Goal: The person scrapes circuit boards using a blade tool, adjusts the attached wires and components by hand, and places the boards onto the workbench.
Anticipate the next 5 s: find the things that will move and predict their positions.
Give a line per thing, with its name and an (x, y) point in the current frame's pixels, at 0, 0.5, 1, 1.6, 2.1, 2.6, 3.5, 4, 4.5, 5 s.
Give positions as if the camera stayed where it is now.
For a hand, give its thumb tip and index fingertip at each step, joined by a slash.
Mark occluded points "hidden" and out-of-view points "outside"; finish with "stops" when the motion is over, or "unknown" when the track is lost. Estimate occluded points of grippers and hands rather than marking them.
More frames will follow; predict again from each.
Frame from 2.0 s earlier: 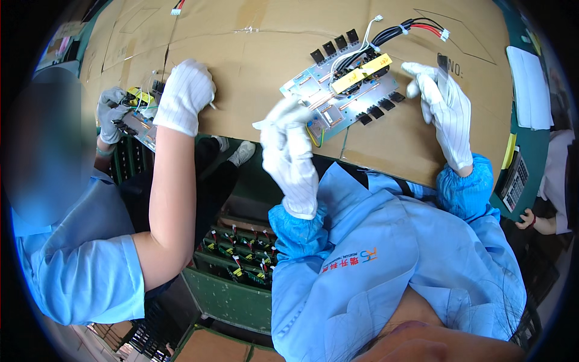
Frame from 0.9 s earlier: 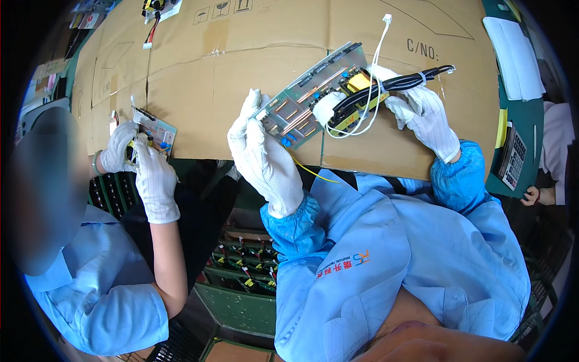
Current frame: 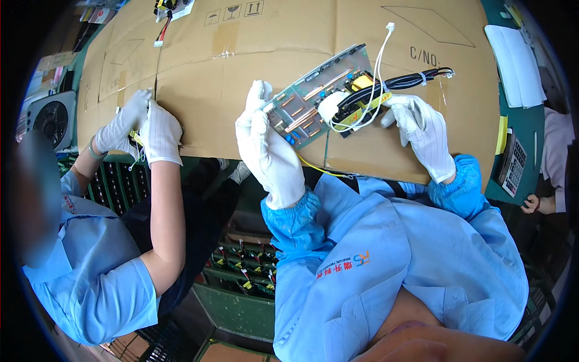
circuit board with yellow transformers and wires: (327, 98) (363, 135) (379, 128) (343, 87) (340, 87) (344, 89) (348, 94) (341, 90) stops
flat metal blade tool: hidden hidden (372, 131) (357, 114) (368, 102) (377, 92) (393, 104) (448, 58) (474, 72) (478, 82)
left hand: (256, 120)/(262, 100) (379, 197)/(358, 183) (413, 204)/(414, 185) (309, 137)/(271, 106) (297, 115)/(286, 86) (288, 136)/(294, 110) (266, 135)/(298, 145) (238, 117)/(276, 118) (190, 188)/(176, 176) (328, 126)/(308, 77)
right hand: (395, 113)/(390, 109) (374, 112)/(375, 106) (389, 135)/(379, 115) (367, 99)/(335, 76) (366, 91)/(347, 58) (366, 100)/(351, 75) (381, 105)/(367, 82) (428, 63)/(417, 44) (455, 65)/(443, 45) (463, 68)/(451, 53)

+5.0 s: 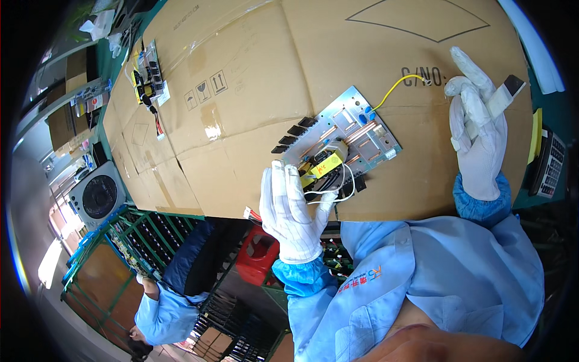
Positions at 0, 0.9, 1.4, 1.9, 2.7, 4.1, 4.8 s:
circuit board with yellow transformers and wires: (338, 148) (336, 150) hidden hidden hidden (285, 171) (205, 192)
flat metal blade tool: (498, 102) (493, 96) (453, 102) (457, 128) (464, 120) (435, 108) (422, 97)
left hand: (330, 189)/(290, 166) (313, 177)/(294, 149) unknown
right hand: (475, 88)/(457, 57) (468, 87)/(450, 53) (435, 112)/(401, 91) (427, 133)/(397, 112) (429, 129)/(413, 135) (413, 124)/(387, 99) (397, 121)/(377, 92)

